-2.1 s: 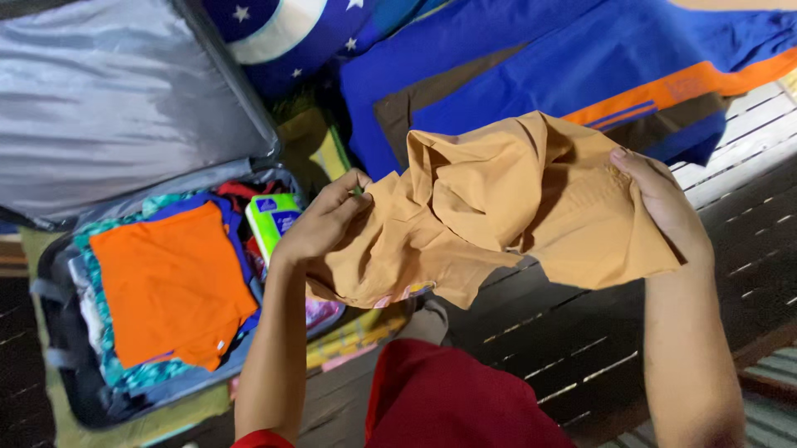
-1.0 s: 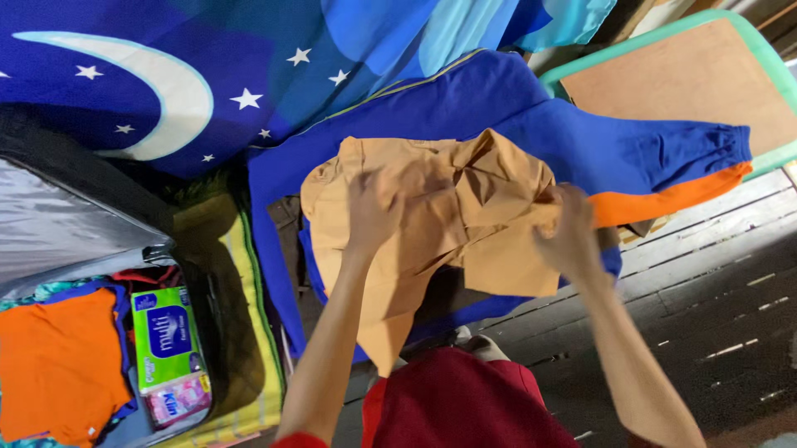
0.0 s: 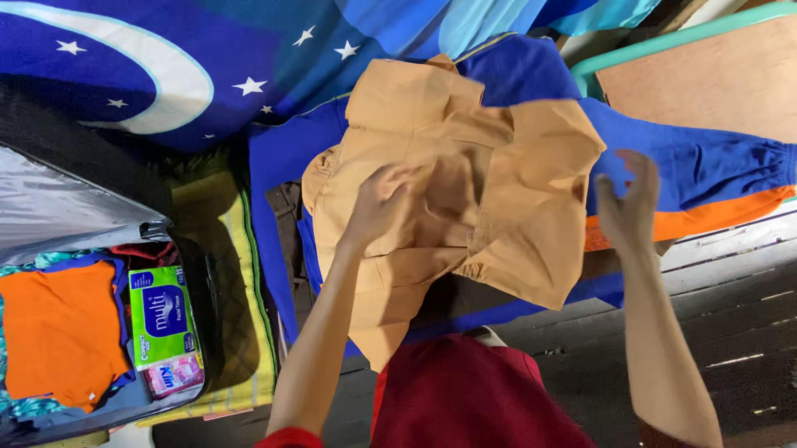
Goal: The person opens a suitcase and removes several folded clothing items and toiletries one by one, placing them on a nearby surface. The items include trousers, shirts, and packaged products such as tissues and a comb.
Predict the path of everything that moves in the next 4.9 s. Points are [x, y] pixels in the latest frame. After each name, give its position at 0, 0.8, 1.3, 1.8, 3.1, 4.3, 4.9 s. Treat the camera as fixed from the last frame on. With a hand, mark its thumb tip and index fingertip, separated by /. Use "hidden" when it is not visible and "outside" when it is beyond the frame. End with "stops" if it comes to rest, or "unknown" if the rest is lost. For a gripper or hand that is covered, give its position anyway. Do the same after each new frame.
tan shirt: [455, 199] [454, 192] [455, 196] [508, 195] outside stops
left hand: [408, 187]/[410, 170] [343, 230]/[334, 235] [348, 225]/[343, 224] [350, 223]/[337, 215] [332, 362]/[306, 346] outside [5, 402]/outside
right hand: [603, 180]/[621, 155] [630, 165]/[637, 160] [510, 250]/[535, 206] [751, 227]/[767, 238] [425, 302]/[415, 281] [92, 417]/[71, 400] [70, 389]/[63, 358]

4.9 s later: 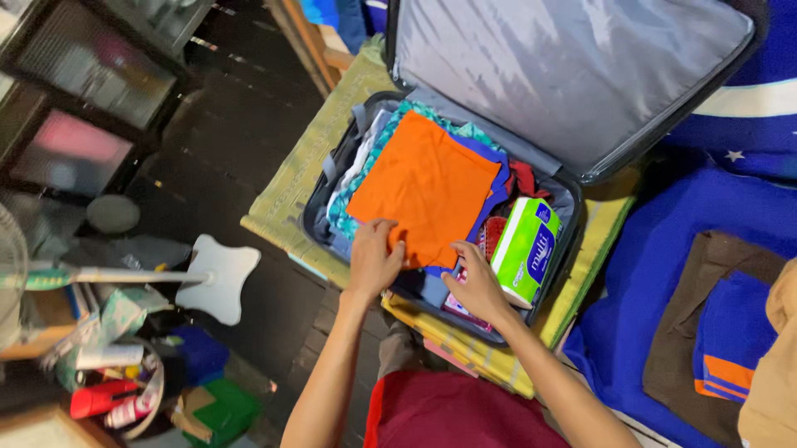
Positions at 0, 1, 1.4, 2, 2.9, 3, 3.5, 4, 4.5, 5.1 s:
orange and blue shirt: [426, 187] [421, 181] [415, 187] [410, 178] [385, 156] [383, 159] [387, 155] [420, 197] [608, 377] outside
left hand: [401, 244]/[394, 223] [380, 175]/[379, 170] [377, 181]/[375, 160] [394, 168]/[399, 154] [320, 95]/[332, 90] [323, 97]/[335, 91] [334, 99]/[348, 99] [345, 110]/[363, 109] [562, 283]/[576, 258] outside
right hand: [445, 275]/[454, 243] [448, 214]/[455, 204] [437, 220]/[445, 211] [412, 218]/[432, 190] [433, 208]/[459, 206] [437, 209]/[452, 207] [406, 203]/[416, 195] [540, 249]/[552, 250] outside outside

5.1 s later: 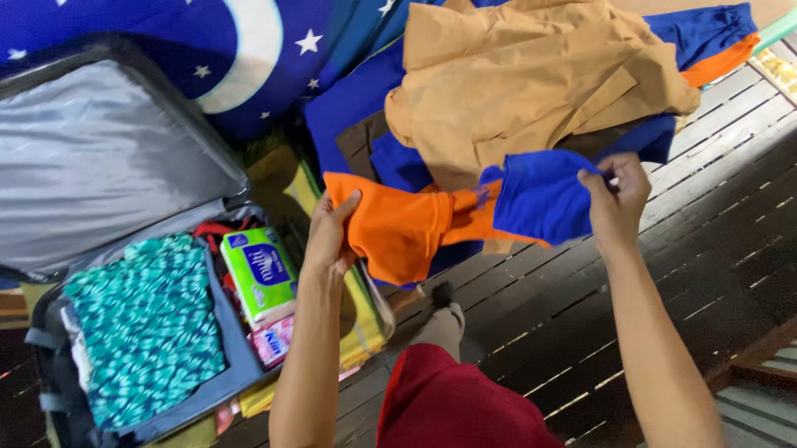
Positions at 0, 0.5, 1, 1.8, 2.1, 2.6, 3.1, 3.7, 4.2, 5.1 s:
orange and blue shirt: [463, 214] [486, 155] [471, 169] [450, 171] [490, 124] [478, 130] [484, 128] [458, 124] stops
left hand: [357, 190]/[359, 182] [411, 128]/[399, 116] [418, 144]/[416, 126] [413, 135]/[397, 116] [441, 105]/[421, 90] [365, 100]/[357, 75] [452, 151]/[442, 124] [451, 208]/[431, 195] [413, 297]/[377, 291] [252, 412]/[224, 409]
right hand: [581, 172]/[600, 171] [580, 117]/[596, 90] [527, 129]/[528, 103] [581, 80]/[582, 62] [619, 17]/outside [561, 91]/[562, 55] [567, 91]/[561, 86] [546, 109]/[541, 105] [448, 244]/[427, 228] [244, 361]/[237, 357]

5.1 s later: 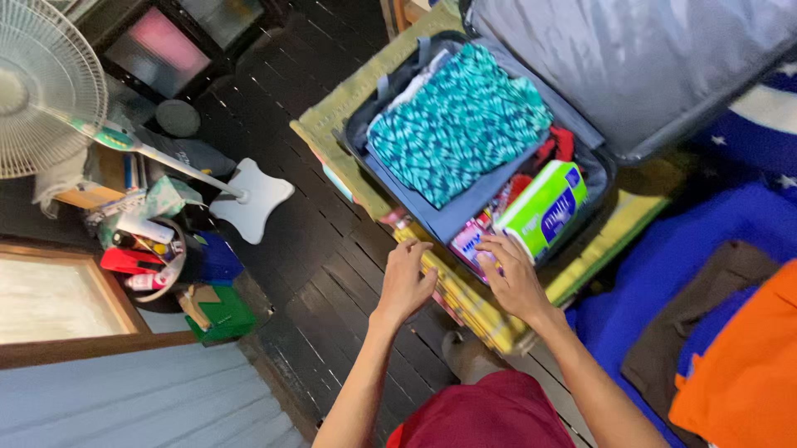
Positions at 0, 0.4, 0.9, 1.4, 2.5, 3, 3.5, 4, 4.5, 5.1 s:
teal patterned garment: [458, 124] [458, 124] [458, 124] [453, 108] [471, 115] [500, 175] [546, 250] [631, 385] outside outside
left hand: [433, 270]/[429, 244] [420, 193]/[417, 173] [400, 109]/[398, 77] [408, 95]/[410, 68] [427, 102]/[438, 89] [451, 138]/[459, 112] [480, 180]/[492, 152] [633, 365]/[644, 331] outside outside
right hand: [481, 258]/[479, 248] [465, 193]/[464, 188] [458, 163]/[490, 152] [457, 155]/[494, 144] [490, 123]/[504, 116] [546, 169]/[566, 163] [607, 266]/[625, 257] [693, 420]/[694, 402] outside outside

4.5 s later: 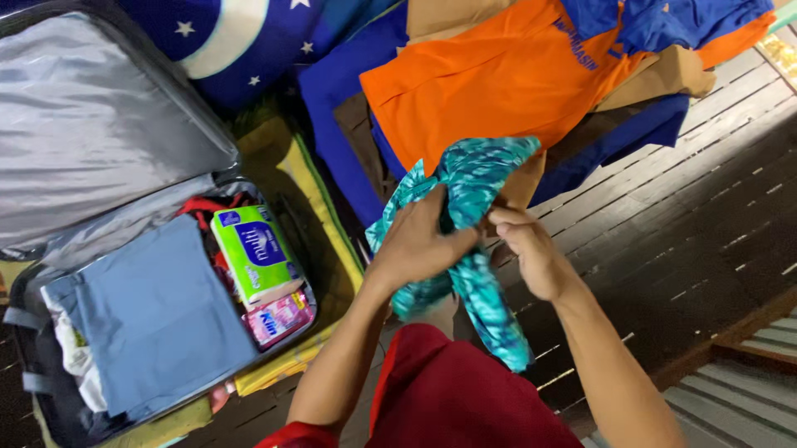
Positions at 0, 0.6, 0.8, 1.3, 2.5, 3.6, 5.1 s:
teal patterned garment: [471, 224] [543, 138] [537, 84] [559, 32] [470, 98] [468, 98] [376, 114]
left hand: [471, 237]/[443, 212] [541, 61]/[536, 59] [491, 17]/[518, 1] [474, 5]/outside [405, 76]/[395, 61] [566, 50]/[545, 13] [482, 97]/[452, 88]
right hand: [507, 228]/[482, 231] [554, 120]/[531, 118] [584, 85]/[558, 77] outside [559, 0]/[538, 13] [596, 28]/[559, 39] [565, 71]/[551, 40]

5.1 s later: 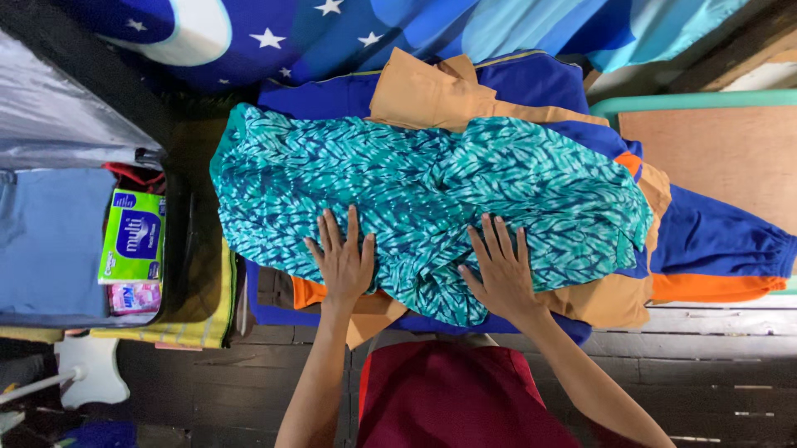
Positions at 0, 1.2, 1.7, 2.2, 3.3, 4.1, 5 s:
folded light blue trousers: [52, 246] [52, 246] [52, 246] [52, 246] [52, 246] [60, 222] [39, 221]
left hand: [370, 235]/[351, 207] [139, 364]/[124, 343] [38, 372]/[29, 357] outside outside [13, 226]/outside outside
right hand: [463, 267]/[473, 227] [194, 332]/[181, 298] [78, 346]/[59, 322] [39, 298]/[23, 277] [80, 236]/[106, 204] [78, 225]/[98, 209] [47, 211]/[66, 193]

